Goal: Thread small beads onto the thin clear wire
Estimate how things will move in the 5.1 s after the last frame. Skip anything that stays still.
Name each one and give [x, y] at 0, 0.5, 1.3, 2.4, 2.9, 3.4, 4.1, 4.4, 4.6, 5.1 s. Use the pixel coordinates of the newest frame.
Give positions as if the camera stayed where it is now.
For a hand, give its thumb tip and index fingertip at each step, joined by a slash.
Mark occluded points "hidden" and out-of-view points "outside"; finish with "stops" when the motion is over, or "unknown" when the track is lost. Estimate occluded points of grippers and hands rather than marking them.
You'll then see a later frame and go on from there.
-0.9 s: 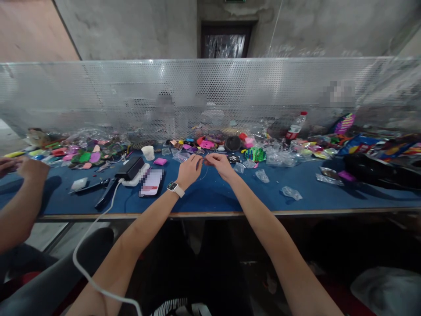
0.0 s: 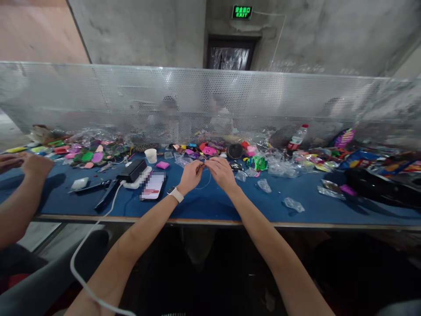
right hand: [207, 167]/[202, 165] [209, 168]/[207, 164] [209, 165]/[211, 173] [209, 165]/[205, 167] [208, 173]/[206, 175] [208, 175]/[201, 175] [207, 166]/[206, 166] [215, 160]/[215, 159] stops

